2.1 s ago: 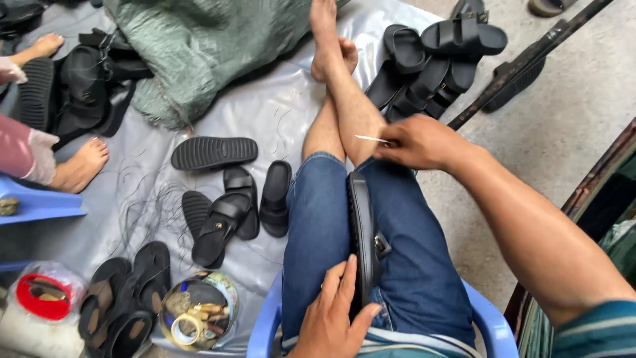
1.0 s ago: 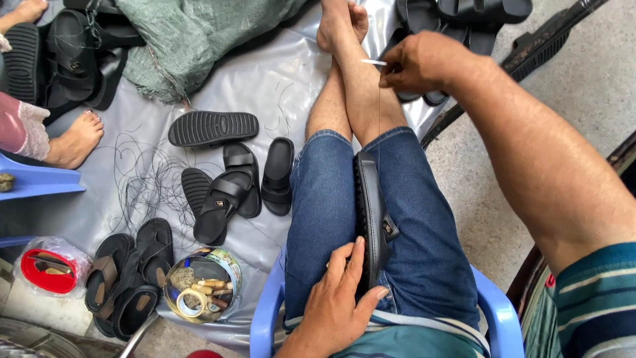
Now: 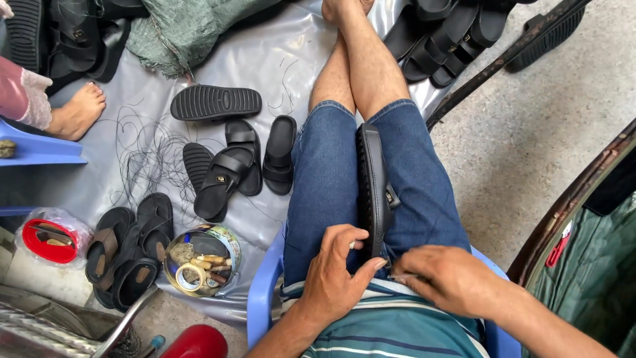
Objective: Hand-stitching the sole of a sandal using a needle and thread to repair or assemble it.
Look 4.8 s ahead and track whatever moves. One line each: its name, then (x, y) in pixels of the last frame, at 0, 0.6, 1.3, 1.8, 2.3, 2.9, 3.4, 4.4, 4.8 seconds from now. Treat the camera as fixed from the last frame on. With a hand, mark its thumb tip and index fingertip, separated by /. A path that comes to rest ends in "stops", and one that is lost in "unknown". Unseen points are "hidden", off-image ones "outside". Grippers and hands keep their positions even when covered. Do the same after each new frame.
stitching awl needle: (401, 276) (397, 239) (395, 236) (393, 231) (400, 233) (396, 233) (397, 239) (399, 249) (403, 241)
left hand: (381, 263)/(365, 234) (382, 258)/(372, 239) (382, 258)/(373, 240) (383, 255)/(376, 238) (356, 259)/(362, 248) (370, 241)/(368, 222) (401, 261)/(396, 220) (381, 259)/(386, 253) (380, 261)/(383, 257)
right hand: (400, 275)/(398, 272) (417, 251)/(389, 234) (419, 252)/(388, 232) (412, 247)/(388, 229) (412, 244)/(403, 231) (405, 251)/(395, 233) (458, 255)/(418, 224) (395, 257)/(393, 254) (562, 194)/(555, 170)

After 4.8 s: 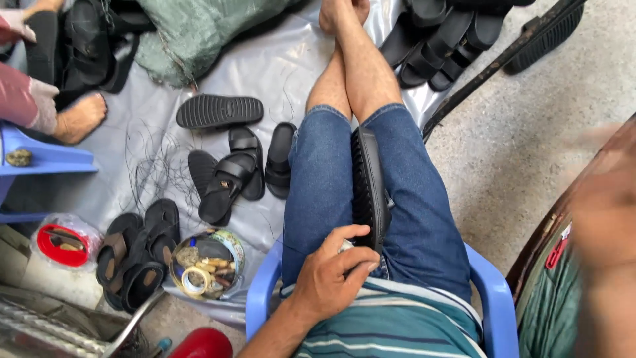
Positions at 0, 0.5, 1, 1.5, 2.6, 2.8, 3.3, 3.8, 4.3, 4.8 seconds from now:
stitching awl needle: (394, 242) (397, 231) (395, 229) (405, 242) (388, 232) (386, 231) (377, 224) (382, 228) (397, 228) (414, 228)
left hand: (371, 261)/(374, 258) (353, 257)/(362, 241) (376, 266)/(365, 227) (299, 232)/(313, 239) (376, 256)/(366, 237) (375, 253)/(367, 235) (375, 250)/(369, 234) (367, 248)/(378, 243) (365, 243)/(382, 219) (380, 232)/(383, 226)
right hand: (546, 192)/(539, 168) (394, 234)/(392, 228) (389, 232)/(387, 225) (403, 257)/(391, 229) (412, 246)/(380, 226) (401, 251)/(383, 226) (391, 235)/(382, 226) (395, 242)/(382, 228) (445, 241)/(408, 213) (396, 236)/(389, 223)

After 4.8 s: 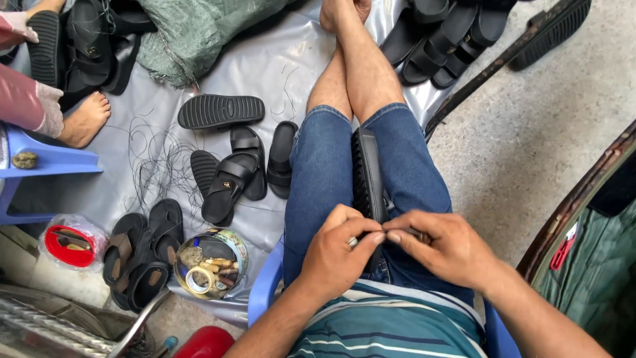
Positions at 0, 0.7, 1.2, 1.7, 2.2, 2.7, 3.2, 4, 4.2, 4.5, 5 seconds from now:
stitching awl needle: (413, 234) (514, 168) (390, 228) (397, 240) (386, 232) (385, 230) (385, 230) (380, 232) (373, 234) (387, 230) (411, 223)
left hand: (379, 237)/(382, 231) (361, 261)/(368, 244) (348, 306)/(362, 312) (340, 249)/(353, 227) (372, 258)/(360, 233) (371, 255)/(363, 237) (371, 250)/(365, 236) (337, 260)/(344, 258) (355, 246)/(356, 230) (348, 251)/(378, 220) (382, 235)/(385, 227)
right hand: (396, 241)/(389, 228) (507, 172)/(506, 149) (392, 231)/(384, 224) (390, 249)/(384, 234) (411, 239)/(377, 227) (414, 240)/(376, 227) (405, 247)/(381, 226) (399, 242)/(382, 232) (391, 247)/(375, 233) (421, 251)/(384, 228) (402, 241)/(390, 217)

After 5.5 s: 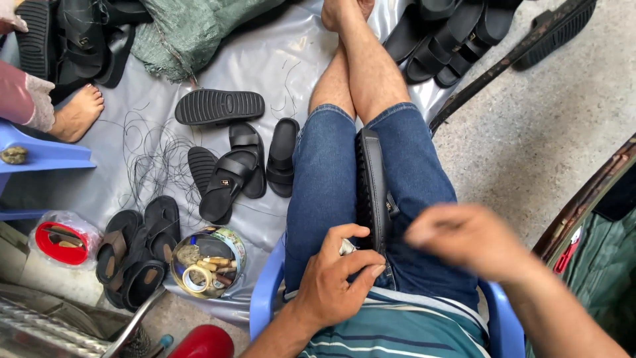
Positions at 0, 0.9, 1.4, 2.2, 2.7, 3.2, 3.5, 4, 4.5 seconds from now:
black sandal: (372, 196) (373, 198) (372, 201) (370, 189) (368, 190) (368, 202) (368, 202) (367, 229) (362, 247)
stitching awl needle: (417, 231) (411, 237) (393, 230) (389, 225) (383, 225) (382, 233) (381, 257) (398, 270) (419, 285)
left hand: (377, 265)/(380, 258) (359, 251)/(376, 227) (352, 242)/(342, 221) (380, 252)/(373, 234) (379, 251)/(374, 234) (365, 266)/(370, 265) (358, 267)/(351, 245) (382, 309)/(383, 263) (368, 283)/(374, 274)
right hand: (430, 239)/(421, 227) (398, 238)/(394, 236) (417, 235)/(386, 226) (410, 241)/(384, 224) (393, 234)/(387, 228) (400, 249)/(382, 231) (402, 276)/(381, 254) (460, 293)/(411, 256) (387, 293)/(377, 286)

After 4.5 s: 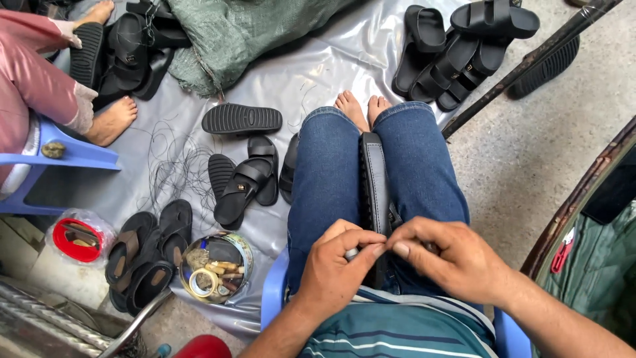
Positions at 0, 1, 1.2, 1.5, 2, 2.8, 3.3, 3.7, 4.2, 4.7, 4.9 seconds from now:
black sandal: (375, 199) (375, 199) (375, 199) (377, 205) (377, 206) (377, 202) (373, 197) (376, 207) stops
stitching awl needle: (425, 246) (413, 248) (416, 243) (415, 247) (397, 241) (396, 241) (388, 240) (392, 256) (393, 250) (395, 258) (396, 261)
left hand: (380, 248)/(385, 240) (352, 268)/(362, 263) (347, 330)/(365, 330) (365, 269)/(376, 239) (329, 244)/(319, 230) (386, 271)/(375, 250) (383, 268)/(373, 249) (385, 285)/(377, 264) (362, 289)/(367, 287) (363, 273)/(388, 244) (401, 283)/(396, 240)
right hand: (397, 252)/(387, 250) (418, 247)/(412, 234) (401, 245)/(396, 237) (399, 246)/(395, 241) (425, 251)/(391, 235) (423, 258)/(391, 237) (404, 247)/(387, 238) (405, 272)/(391, 254) (413, 269)/(393, 249) (454, 275)/(411, 237) (469, 267)/(420, 233)

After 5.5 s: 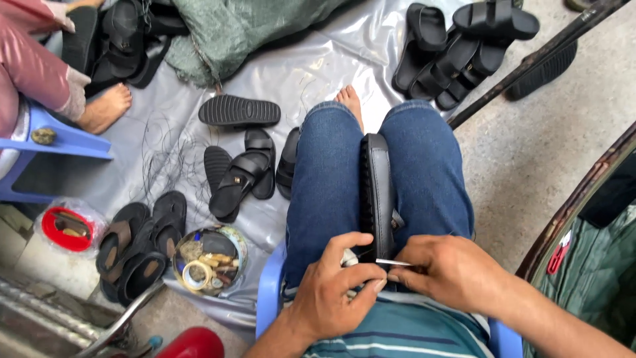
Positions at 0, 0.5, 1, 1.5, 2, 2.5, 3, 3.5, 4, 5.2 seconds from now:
stitching awl needle: (396, 263) (408, 252) (418, 244) (398, 241) (392, 241) (390, 241) (384, 238) (388, 243) hidden (385, 244)
left hand: (379, 278)/(381, 275) (353, 263)/(359, 249) (374, 281)/(368, 238) (273, 220)/(277, 214) (382, 268)/(370, 247) (378, 263)/(374, 248) (378, 264)/(374, 248) (361, 266)/(366, 260) (362, 263)/(387, 227) (365, 259)/(351, 247)
right hand: (393, 271)/(401, 270) (411, 254)/(405, 239) (397, 245)/(388, 238) (427, 256)/(393, 237) (423, 250)/(384, 236) (414, 264)/(390, 236) (402, 250)/(388, 235) (410, 263)/(386, 240) (422, 266)/(391, 238) (401, 260)/(388, 242)

